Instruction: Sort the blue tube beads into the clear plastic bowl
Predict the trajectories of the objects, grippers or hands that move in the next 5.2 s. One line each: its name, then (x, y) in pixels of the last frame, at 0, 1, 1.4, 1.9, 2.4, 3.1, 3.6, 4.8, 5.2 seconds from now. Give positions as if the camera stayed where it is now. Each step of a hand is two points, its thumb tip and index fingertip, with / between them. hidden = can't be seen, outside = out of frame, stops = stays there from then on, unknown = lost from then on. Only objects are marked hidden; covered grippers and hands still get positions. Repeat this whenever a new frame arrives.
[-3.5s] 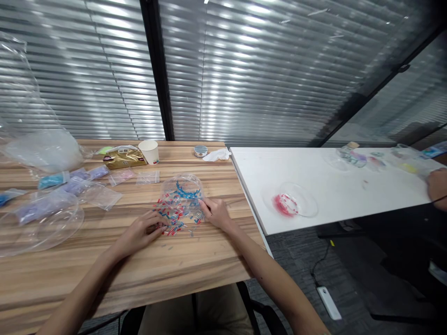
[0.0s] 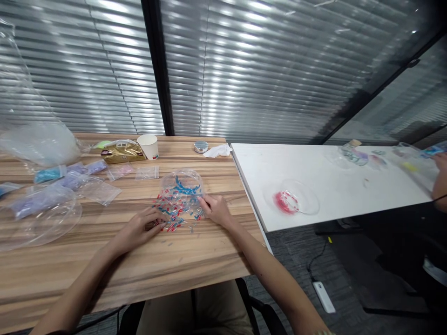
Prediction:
clear plastic bowl with blue beads: (182, 190) (183, 190) (183, 190) (183, 190) (180, 191) (181, 190) (183, 189) (190, 188) (190, 188)
left hand: (164, 224)/(168, 223) (164, 223)/(166, 225) (163, 222)/(165, 225) (162, 220)/(163, 222) (160, 218)/(160, 222) (158, 218)/(157, 225) (157, 217)/(157, 222) (150, 194)/(151, 198) (141, 193)/(143, 195)
right hand: (199, 199)/(200, 206) (199, 199)/(201, 206) (199, 199)/(200, 207) (198, 200)/(200, 207) (199, 199)/(200, 207) (202, 196)/(201, 204) (203, 196)/(202, 205) (211, 196)/(208, 206) (211, 197)/(210, 210)

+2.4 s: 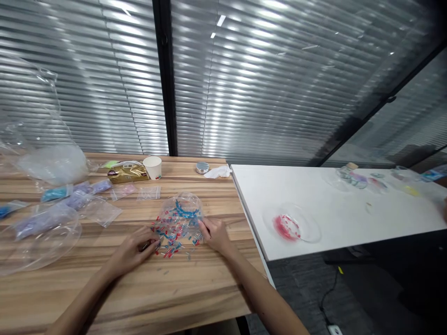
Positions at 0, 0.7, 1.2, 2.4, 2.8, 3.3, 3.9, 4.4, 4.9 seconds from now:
clear plastic bowl with blue beads: (181, 213) (181, 213) (184, 211) (191, 211) stops
left hand: (159, 242)/(158, 247) (157, 242)/(155, 250) (156, 242)/(156, 247) (152, 217)/(152, 221) (143, 216)/(144, 218) (141, 218)/(138, 231) stops
right hand: (200, 223)/(200, 231) (203, 219)/(201, 228) (203, 220)/(202, 229) (211, 220)/(208, 231) (211, 222)/(210, 235) (213, 224)/(211, 235) (212, 223)/(212, 235) (212, 221)/(212, 235) (214, 219)/(212, 231)

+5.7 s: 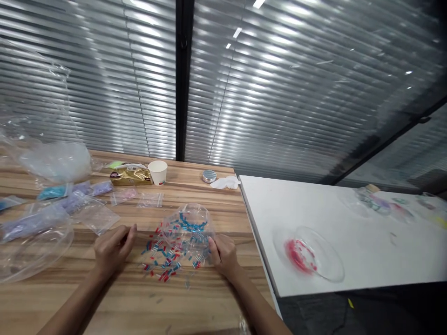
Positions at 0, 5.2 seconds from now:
clear plastic bowl with blue beads: (189, 226) (202, 220)
right hand: (212, 240)/(210, 253) (216, 232)/(214, 241)

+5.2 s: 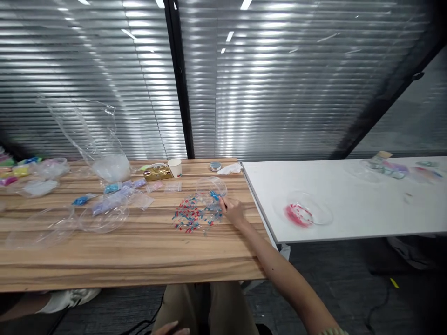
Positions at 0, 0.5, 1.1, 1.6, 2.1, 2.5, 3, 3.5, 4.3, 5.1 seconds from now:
clear plastic bowl with blue beads: (210, 193) (211, 194) (210, 196) (212, 193) (212, 192) (214, 190) (214, 193) (219, 187) stops
right hand: (221, 198)/(222, 208) (226, 196)/(226, 208) (224, 197)/(228, 210) (225, 195)/(228, 208) (224, 196)/(227, 208) (227, 194)/(229, 207) (226, 197)/(228, 211) (231, 194)/(233, 207) stops

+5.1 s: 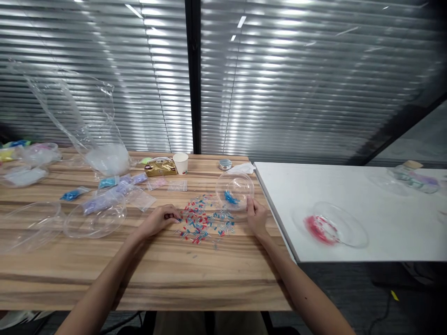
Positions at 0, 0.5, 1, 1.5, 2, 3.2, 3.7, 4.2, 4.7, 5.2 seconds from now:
clear plastic bowl with blue beads: (235, 191) (231, 192) (230, 192) (229, 194) (229, 193) (227, 192) stops
right hand: (249, 198)/(249, 212) (245, 199)/(247, 212) (244, 199)/(246, 213) (242, 200)/(244, 213) (243, 198)/(245, 212) (241, 199)/(242, 212) stops

